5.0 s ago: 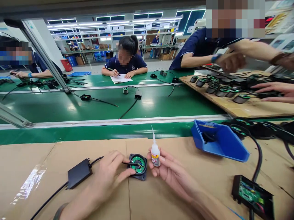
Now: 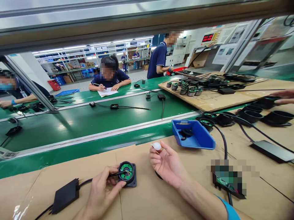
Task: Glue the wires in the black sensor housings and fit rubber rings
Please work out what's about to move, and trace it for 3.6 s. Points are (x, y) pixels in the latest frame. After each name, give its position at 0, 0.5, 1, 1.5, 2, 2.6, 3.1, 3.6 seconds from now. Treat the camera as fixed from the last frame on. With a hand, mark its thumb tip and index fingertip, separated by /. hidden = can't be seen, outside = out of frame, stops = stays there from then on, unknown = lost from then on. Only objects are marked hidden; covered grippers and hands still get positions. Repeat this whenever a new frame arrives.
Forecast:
black round sensor housing with green circuit board and cable: (127, 173) (128, 174) (128, 174) (127, 174) (127, 174) (127, 176) (131, 192) (130, 191)
small white glue bottle with thin nozzle: (157, 147) (157, 148) (156, 148) (147, 154) (145, 158) (149, 154) (160, 151) (156, 157)
left hand: (122, 179)/(118, 173) (126, 179)/(124, 166) (126, 179)/(127, 165) (133, 186)/(127, 163) (132, 185)/(127, 163) (133, 185)/(127, 166) (135, 207)/(131, 187) (136, 206)/(132, 181)
right hand: (157, 141)/(157, 146) (157, 142)/(157, 146) (156, 143)/(158, 149) (151, 152)/(147, 150) (148, 156)/(146, 152) (149, 153)/(150, 151) (160, 149)/(156, 145) (155, 157)/(152, 151)

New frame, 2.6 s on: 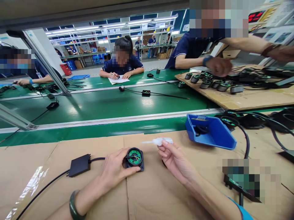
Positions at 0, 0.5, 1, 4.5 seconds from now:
black round sensor housing with green circuit board and cable: (135, 159) (138, 173) (137, 171) hidden
small white glue bottle with thin nozzle: (161, 142) (176, 140) (170, 145) (164, 182)
left hand: (139, 168)/(134, 150) (142, 185)/(138, 168) (142, 185)/(139, 163) unknown
right hand: (162, 140)/(162, 139) (177, 138)/(171, 134) (169, 145)/(166, 139) (162, 186)/(154, 177)

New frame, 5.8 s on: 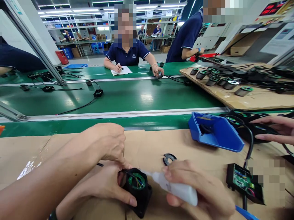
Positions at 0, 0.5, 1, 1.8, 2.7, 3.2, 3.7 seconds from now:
black round sensor housing with green circuit board and cable: (138, 188) (137, 188) (141, 183) (136, 174) (137, 171) (137, 170) (139, 183)
small white glue bottle with thin nozzle: (177, 188) (197, 141) (195, 143) (194, 139) (191, 136) (192, 134) (195, 150)
left hand: (139, 212)/(139, 185) (144, 216)/(139, 174) (138, 193)/(140, 181) (130, 180)/(138, 165) unknown
right hand: (174, 195)/(166, 181) (197, 141)/(195, 135) (195, 143)/(191, 138) (196, 139)/(192, 134) (197, 134)/(188, 131) (201, 130)/(190, 127) (194, 150)/(189, 142)

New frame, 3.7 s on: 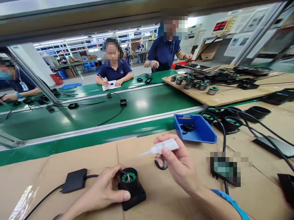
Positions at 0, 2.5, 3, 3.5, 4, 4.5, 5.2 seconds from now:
black round sensor housing with green circuit board and cable: (131, 186) (128, 190) (130, 175) (134, 163) (128, 166) stops
small white glue bottle with thin nozzle: (164, 147) hidden (163, 133) (155, 125) (151, 133) (141, 144) (149, 137)
left hand: (133, 195)/(130, 179) (125, 212)/(129, 187) (130, 189)/(130, 170) (135, 177)/(135, 160) (127, 153)/(127, 139) (133, 147)/(134, 149) (127, 152)/(126, 139)

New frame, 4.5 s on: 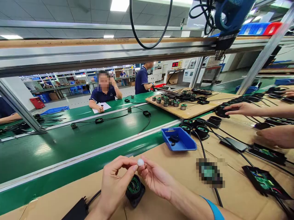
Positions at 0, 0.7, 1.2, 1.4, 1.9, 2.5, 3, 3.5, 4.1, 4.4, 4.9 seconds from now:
black round sensor housing with green circuit board and cable: (134, 189) (134, 189) (136, 192) (136, 195) (135, 193) (135, 190) stops
small white glue bottle with thin nozzle: (141, 163) (147, 154) (154, 153) (153, 160) (144, 172) (141, 176) (143, 175) (141, 177) (142, 177) (142, 178) (143, 179)
left hand: (136, 165)/(137, 166) (130, 172)/(127, 159) (143, 205)/(137, 180) (140, 214)/(135, 179) (137, 206)/(128, 183) (135, 196)/(125, 184) (136, 194)/(124, 184) (135, 195)/(124, 184) (135, 197)/(124, 184) (135, 198)/(124, 184) (137, 196)/(125, 184)
right hand: (138, 155)/(137, 161) (147, 147)/(147, 151) (153, 153)/(151, 147) (149, 163)/(148, 153) (142, 177)/(139, 169) (138, 180)/(134, 175) (139, 180)/(136, 175) (138, 181)/(134, 177) (138, 181)/(136, 177) stops

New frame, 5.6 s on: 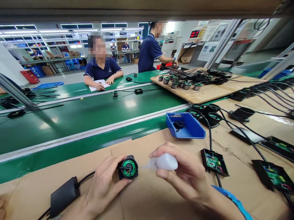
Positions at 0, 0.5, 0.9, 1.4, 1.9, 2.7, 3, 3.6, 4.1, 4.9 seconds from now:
small white glue bottle with thin nozzle: (164, 163) (152, 170) (153, 175) (153, 181) (153, 181) (152, 187) (155, 187) (156, 189) (156, 191) (159, 188)
left hand: (129, 176)/(128, 158) (130, 181)/(130, 167) (129, 180)/(131, 167) (128, 178)/(134, 167) (130, 177)/(134, 166) (132, 184)/(131, 175) (132, 183)/(130, 175) (128, 179)/(130, 177) (128, 180)/(130, 177) (135, 184)/(130, 174)
right hand: (158, 168)/(153, 157) (147, 177)/(142, 168) (148, 181)/(143, 172) (149, 186)/(144, 179) (148, 185)/(143, 178) (148, 195)/(142, 185) (153, 195)/(146, 185) (152, 194)/(146, 185) (152, 196)/(146, 190) (153, 195)/(147, 182)

